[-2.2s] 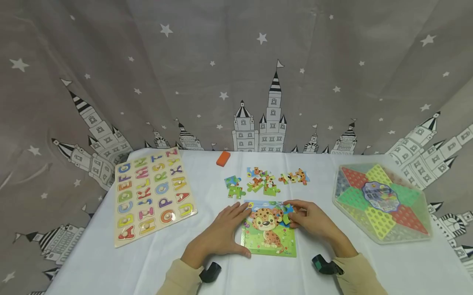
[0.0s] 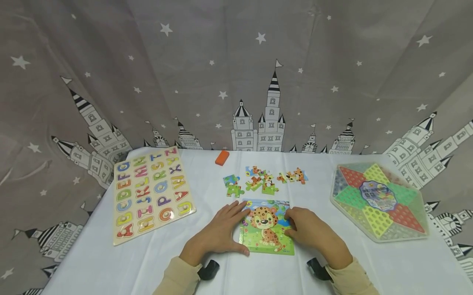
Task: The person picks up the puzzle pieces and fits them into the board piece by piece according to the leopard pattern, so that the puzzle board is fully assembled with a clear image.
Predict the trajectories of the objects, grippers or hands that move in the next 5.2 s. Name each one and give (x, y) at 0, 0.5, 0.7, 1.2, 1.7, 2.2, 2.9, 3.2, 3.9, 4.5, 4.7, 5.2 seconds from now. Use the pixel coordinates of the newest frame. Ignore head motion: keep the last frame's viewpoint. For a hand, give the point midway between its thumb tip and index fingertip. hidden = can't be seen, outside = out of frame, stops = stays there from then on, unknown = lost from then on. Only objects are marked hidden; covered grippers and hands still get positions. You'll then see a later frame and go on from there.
orange leopard ear puzzle piece: (300, 174) (300, 174) (300, 174) (301, 174) (303, 172) (274, 205) (272, 211) stops
orange leopard eye puzzle piece: (287, 177) (287, 177) (287, 177) (287, 177) (287, 177) (287, 177) (287, 177) (287, 177) (287, 177) (285, 179) (286, 183) (290, 191)
right hand: (276, 228) (291, 184) (290, 174) (292, 177) (293, 173) (261, 207) (260, 211) (262, 211) (263, 207) (280, 178) (282, 184) (280, 193)

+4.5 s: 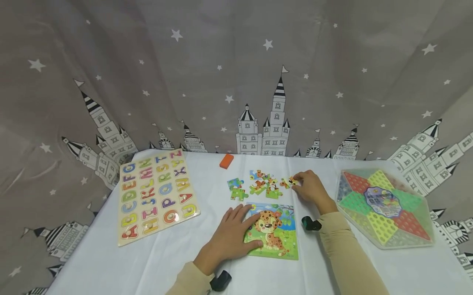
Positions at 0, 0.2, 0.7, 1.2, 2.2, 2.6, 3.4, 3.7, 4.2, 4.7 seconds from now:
orange leopard eye puzzle piece: (290, 183) (290, 186) (295, 195) (295, 193) (274, 223) stops
right hand: (284, 182) (286, 187) (284, 196) (284, 195) (267, 228) (276, 234) (266, 230) stops

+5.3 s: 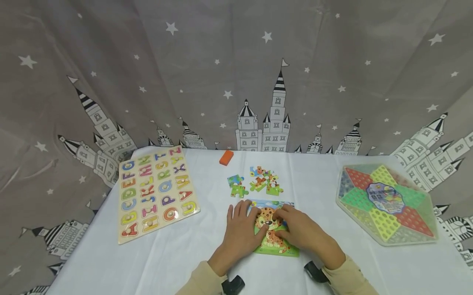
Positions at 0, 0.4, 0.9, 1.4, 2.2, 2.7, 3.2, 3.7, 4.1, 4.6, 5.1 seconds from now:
green puzzle piece with leopard paws: (258, 184) (258, 184) (258, 184) (258, 185) (273, 241) stops
right hand: (265, 228) (265, 227) (269, 195) (249, 186) (268, 233) (263, 240) (276, 229) (265, 241) (265, 242) unknown

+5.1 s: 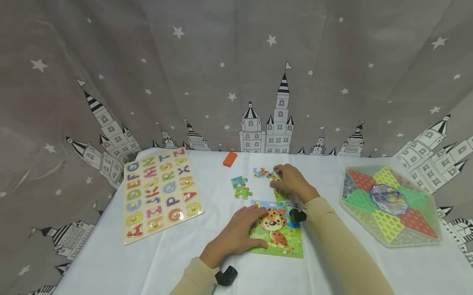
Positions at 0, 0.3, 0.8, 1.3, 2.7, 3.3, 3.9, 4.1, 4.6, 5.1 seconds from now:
leopard cheek puzzle piece: (274, 176) (274, 177) (274, 177) (276, 186) (269, 223) (267, 224) (263, 226) (262, 226) (261, 228) (265, 227)
right hand: (264, 176) (268, 179) (267, 176) (268, 181) (264, 222) (268, 216) (252, 226) (251, 226) (251, 227) (265, 232)

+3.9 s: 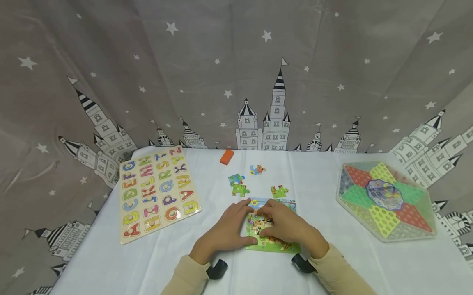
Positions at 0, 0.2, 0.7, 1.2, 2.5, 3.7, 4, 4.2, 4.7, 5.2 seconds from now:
right hand: (249, 224) (248, 224) (249, 225) (262, 229) (262, 228) (260, 225) (262, 224) (262, 224) stops

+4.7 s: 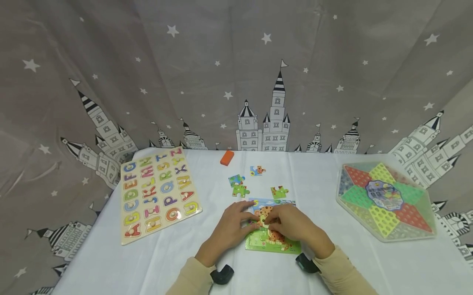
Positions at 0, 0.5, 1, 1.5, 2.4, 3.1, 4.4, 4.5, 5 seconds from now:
green corner puzzle piece: (279, 193) (279, 193) (279, 193) (279, 193) (279, 193) (282, 190) (292, 243) stops
right hand: (258, 225) (258, 225) (259, 225) (256, 224) (262, 209) (276, 190) (279, 234) (278, 228) (252, 173)

